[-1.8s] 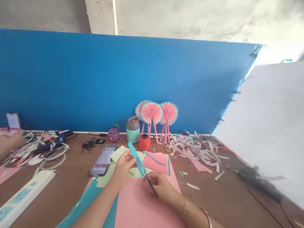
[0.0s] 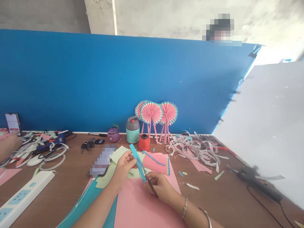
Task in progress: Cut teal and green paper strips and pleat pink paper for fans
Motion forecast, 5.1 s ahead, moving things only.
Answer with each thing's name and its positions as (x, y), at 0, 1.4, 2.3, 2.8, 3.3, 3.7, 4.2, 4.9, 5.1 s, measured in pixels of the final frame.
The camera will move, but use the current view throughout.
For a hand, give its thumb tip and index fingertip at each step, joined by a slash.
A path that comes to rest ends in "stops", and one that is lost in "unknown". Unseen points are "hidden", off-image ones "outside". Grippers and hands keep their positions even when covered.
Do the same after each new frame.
folded teal paper strip: (138, 160) (139, 163) (140, 164) (140, 164) (141, 166) (141, 166) (141, 168) stops
left hand: (138, 159)/(138, 153) (138, 158)/(138, 153) (137, 157)/(135, 161) stops
right hand: (143, 187)/(145, 187) (147, 189)/(145, 187) (148, 191)/(145, 187) (151, 190)/(146, 186) (149, 190)/(145, 186) (149, 189)/(146, 186) (147, 189)/(146, 186) stops

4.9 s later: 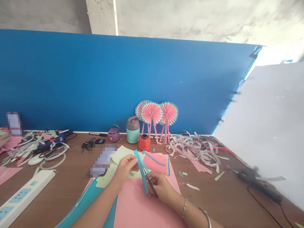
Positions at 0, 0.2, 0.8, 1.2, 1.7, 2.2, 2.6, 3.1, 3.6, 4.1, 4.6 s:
black-handled scissors: (148, 180) (148, 180) (148, 180) (149, 180) (148, 180) (154, 169) (159, 167) (165, 161) (163, 162) (149, 179) (147, 181)
folded teal paper strip: (142, 170) (142, 170) (143, 172) (144, 175) (146, 177) (143, 171) (143, 165) (145, 173) (144, 175) (134, 155) (136, 157)
left hand: (139, 159)/(137, 164) (137, 157)/(136, 162) (139, 159)/(137, 164) (140, 160)/(137, 166) (143, 162)/(139, 167) (137, 158)/(135, 163) (136, 158)/(134, 163) (136, 157)/(144, 162) (147, 173)/(145, 177) (133, 155)/(132, 160) (137, 156)/(134, 163)
right hand: (146, 188)/(146, 187) (147, 188)/(146, 186) (147, 189)/(146, 187) (146, 188)/(146, 186) (147, 188)/(146, 186) (149, 172)/(148, 172) (152, 168)/(153, 164) (159, 164)/(160, 160) (157, 165)/(157, 162) (145, 187)/(143, 182) (142, 190)/(142, 186)

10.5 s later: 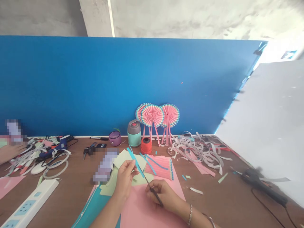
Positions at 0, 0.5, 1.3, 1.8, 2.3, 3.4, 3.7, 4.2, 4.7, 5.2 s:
folded teal paper strip: (136, 162) (136, 161) (138, 163) (139, 165) (139, 165) (140, 166) stops
left hand: (135, 161)/(133, 167) (138, 163)/(136, 163) (140, 165)/(138, 163) (141, 166)/(140, 164) (141, 167)/(140, 165) (140, 165)/(139, 163) (138, 163)/(137, 166) (138, 163)/(137, 169) stops

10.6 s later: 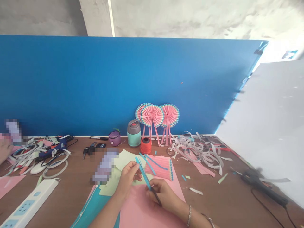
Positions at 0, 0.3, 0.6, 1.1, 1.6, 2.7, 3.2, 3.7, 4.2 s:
black-handled scissors: (151, 187) (151, 187) (151, 187) (151, 187) (151, 187) (150, 186) (150, 186) (150, 186) (156, 179)
folded teal paper strip: (143, 173) (143, 174) (143, 174) (144, 174) (144, 175) (144, 177) (144, 177) (144, 178) (140, 164)
left hand: (140, 165)/(138, 171) (139, 165)/(138, 170) (140, 165)/(138, 170) (141, 166)/(138, 171) (139, 165)/(137, 170) (140, 165)/(138, 172) (141, 166)/(138, 173) (142, 167)/(139, 174) (132, 159)/(132, 164)
right hand: (145, 196)/(149, 194) (145, 198)/(147, 193) (146, 197)/(148, 193) (146, 196)/(148, 194) (144, 197)/(148, 194) (144, 197)/(149, 193) (144, 197)/(149, 193) (144, 197)/(149, 193) (150, 182)/(151, 184)

